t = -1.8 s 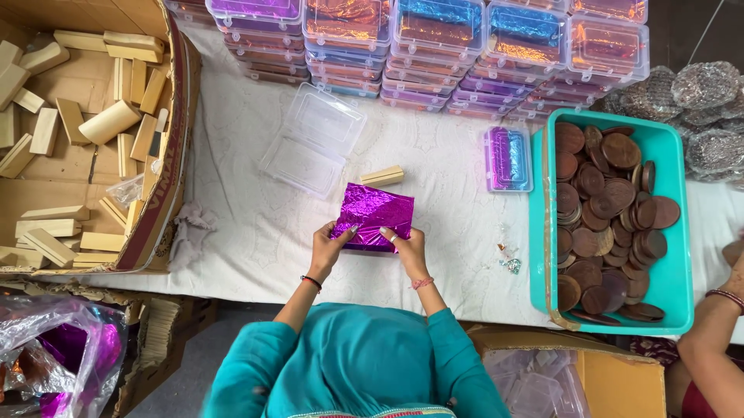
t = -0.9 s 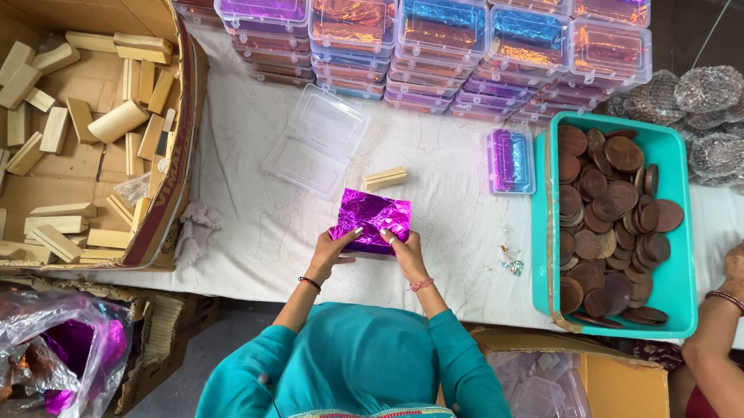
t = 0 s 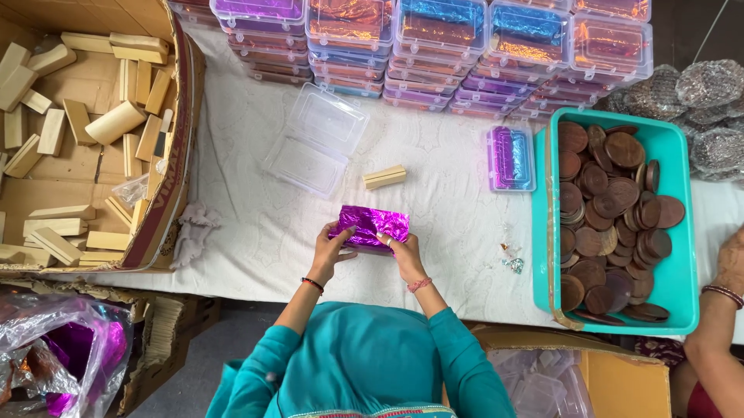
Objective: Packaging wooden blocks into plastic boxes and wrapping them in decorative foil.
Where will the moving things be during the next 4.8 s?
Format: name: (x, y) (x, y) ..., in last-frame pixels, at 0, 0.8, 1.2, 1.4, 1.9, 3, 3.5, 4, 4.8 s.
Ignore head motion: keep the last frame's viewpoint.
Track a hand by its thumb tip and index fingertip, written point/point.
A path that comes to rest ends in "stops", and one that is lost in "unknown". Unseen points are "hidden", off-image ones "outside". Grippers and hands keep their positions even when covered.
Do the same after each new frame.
purple foil-wrapped block: (371, 229) (366, 238) (365, 240) (365, 242) (364, 248) (335, 234) (342, 246) (316, 181) (291, 182)
left hand: (351, 232)/(348, 227) (349, 237)/(347, 228) (347, 232)/(344, 231) (344, 232)/(345, 233) (343, 237)/(344, 224) (316, 230)/(321, 234) (333, 244)/(334, 235) (265, 237)/(272, 229) (268, 257)/(276, 249)
right hand: (381, 237)/(381, 235) (381, 237)/(379, 237) (378, 236)/(375, 239) (378, 237)/(373, 238) (380, 247)/(376, 239) (411, 229)/(410, 225) (355, 253)/(351, 236) (328, 195)/(330, 183) (299, 207)/(302, 178)

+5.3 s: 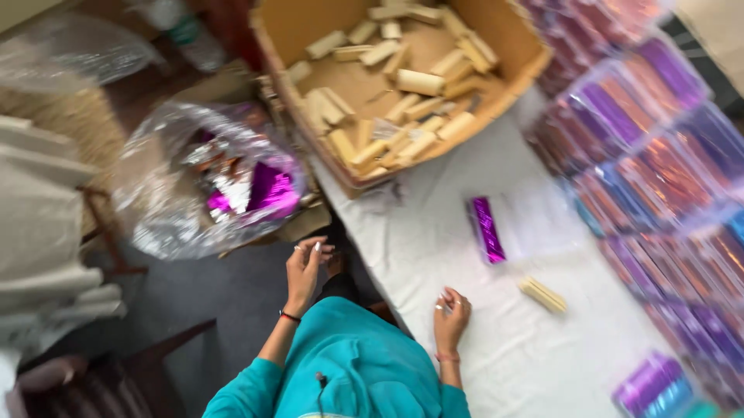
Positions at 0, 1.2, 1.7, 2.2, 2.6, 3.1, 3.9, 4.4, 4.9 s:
purple and silver foil sheet: hidden (218, 185) (208, 184) (221, 190) (242, 195) (240, 192) (244, 193) (425, 271) (457, 311)
left hand: (318, 246)/(324, 240) (187, 196)/(198, 212) (176, 190)/(176, 187) (205, 188)/(199, 188) (264, 217)/(240, 188) (247, 202)/(231, 194) (215, 198)/(230, 184) (395, 250)/(405, 252) (442, 263)/(447, 260)
right hand: (442, 296)/(448, 287) (462, 288)/(466, 290) (462, 286)/(465, 289) (460, 285)/(463, 286) (457, 284)/(461, 285) (456, 284)/(462, 284) (444, 287)/(450, 282) (432, 295)/(428, 286) (499, 334)/(492, 333)

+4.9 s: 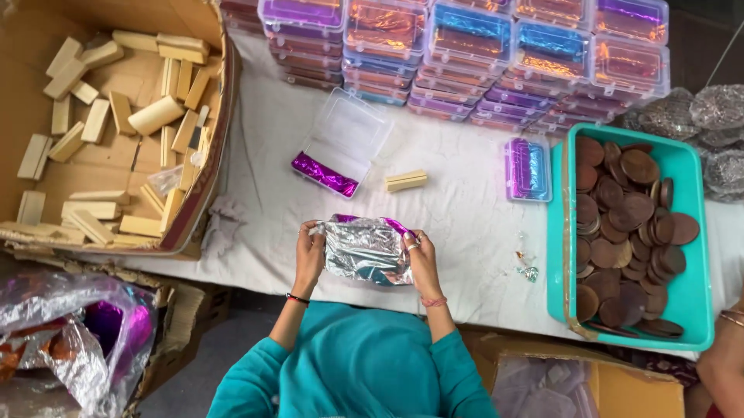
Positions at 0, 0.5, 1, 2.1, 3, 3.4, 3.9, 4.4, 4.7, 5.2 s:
purple and silver foil sheet: (367, 250) (372, 230) (364, 210) (375, 228) (377, 228) (383, 222) (383, 234) stops
pale wooden block: (406, 181) (406, 181) (406, 181) (406, 181) (406, 181) (406, 181) (397, 172) (400, 182) (401, 188) (380, 203)
left hand: (322, 230)/(323, 224) (327, 234)/(324, 221) (364, 243)/(356, 212) (379, 247)/(376, 234) (354, 286)/(355, 275) (392, 215)/(386, 200) (402, 248)/(402, 213) (400, 254)/(404, 219) (398, 256)/(404, 223) (396, 257)/(385, 230)
right hand: (407, 235)/(403, 238) (411, 220)/(408, 223) (409, 225)/(407, 226) (413, 227)/(422, 216) (370, 243)/(379, 208) (391, 233)/(391, 208) (406, 178)/(399, 159) (406, 194)/(397, 173) (408, 198)/(400, 180) (386, 213)/(382, 195)

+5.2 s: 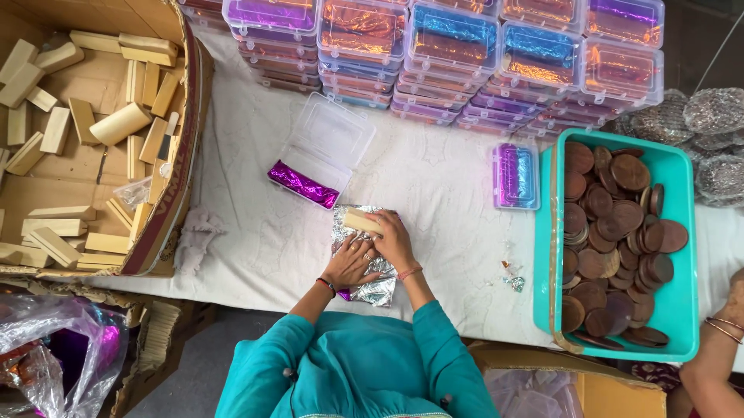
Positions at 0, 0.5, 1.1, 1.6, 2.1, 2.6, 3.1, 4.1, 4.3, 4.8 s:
pale wooden block: (365, 222) (372, 230) (376, 233) (375, 234) (374, 238) stops
left hand: (381, 276)/(371, 247) (364, 246)/(365, 218) (365, 245)/(370, 226) (364, 245)/(370, 227) (366, 249)/(370, 224) (369, 249)/(371, 230) (363, 245)/(370, 229) (362, 249)/(368, 234) stops
right hand: (371, 232)/(367, 214) (378, 239)/(372, 221) (388, 217)/(388, 213) (391, 219)/(387, 213) (385, 246)/(383, 228) (389, 237)/(390, 228) (410, 233)/(405, 226) (386, 246)/(380, 236) stops

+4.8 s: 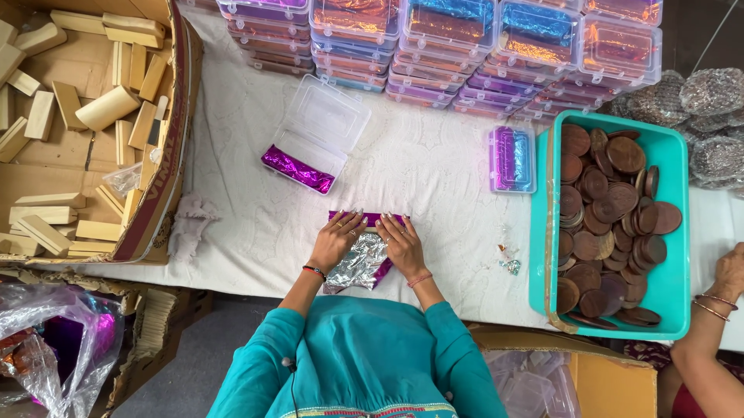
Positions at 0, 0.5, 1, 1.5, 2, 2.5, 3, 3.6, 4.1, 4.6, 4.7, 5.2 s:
purple and silver foil sheet: (363, 250) (363, 251) (362, 246) (365, 242) (369, 235) (374, 224) (366, 227) (370, 217) (374, 226) (375, 229) stops
left hand: (358, 235)/(365, 222) (349, 232)/(352, 213) (336, 253)/(334, 215) (353, 234)/(365, 223) (351, 240)/(360, 214) (363, 226)/(361, 215) (349, 224)/(348, 220) (354, 227)/(354, 227) (361, 235)/(360, 234) (347, 226)/(349, 216) (344, 220)/(347, 219) (354, 233)/(355, 236)
right hand: (389, 234)/(377, 221) (385, 232)/(378, 221) (384, 232)/(380, 221) (386, 234)/(379, 222) (384, 237)/(379, 221) (380, 235)/(382, 221) (370, 261)/(377, 231) (414, 222)/(415, 221) (391, 235)/(387, 235) (387, 236)/(387, 238) (387, 237)/(387, 239) (389, 232)/(391, 245)

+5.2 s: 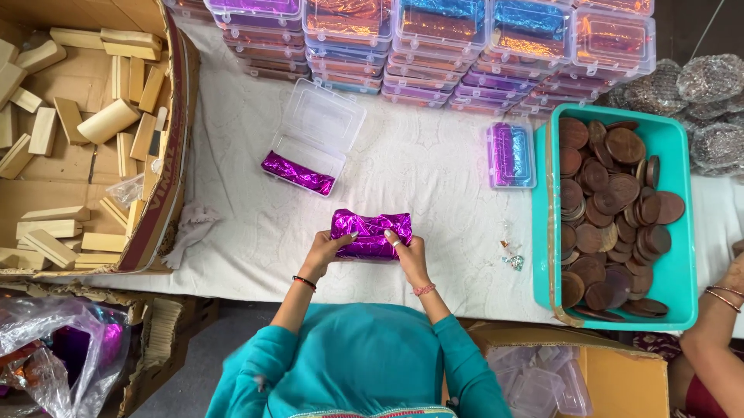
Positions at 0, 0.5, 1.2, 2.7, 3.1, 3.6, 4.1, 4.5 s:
purple and silver foil sheet: (371, 236) (371, 239) (373, 240) (370, 256) (371, 243) (372, 242) (368, 243) (367, 250)
left hand: (353, 235)/(354, 239) (357, 241)/(356, 237) (359, 237)/(359, 236) (369, 260)/(365, 250) (365, 254)/(363, 239) (364, 253)/(363, 234) (360, 253)/(358, 235) (359, 259)/(356, 244)
right hand: (388, 234)/(390, 247) (391, 240)/(383, 241) (390, 240)/(387, 241) (384, 251)/(380, 245) (421, 229)/(419, 219) (407, 235)/(402, 239) (411, 232)/(411, 228) (391, 245)/(384, 232)

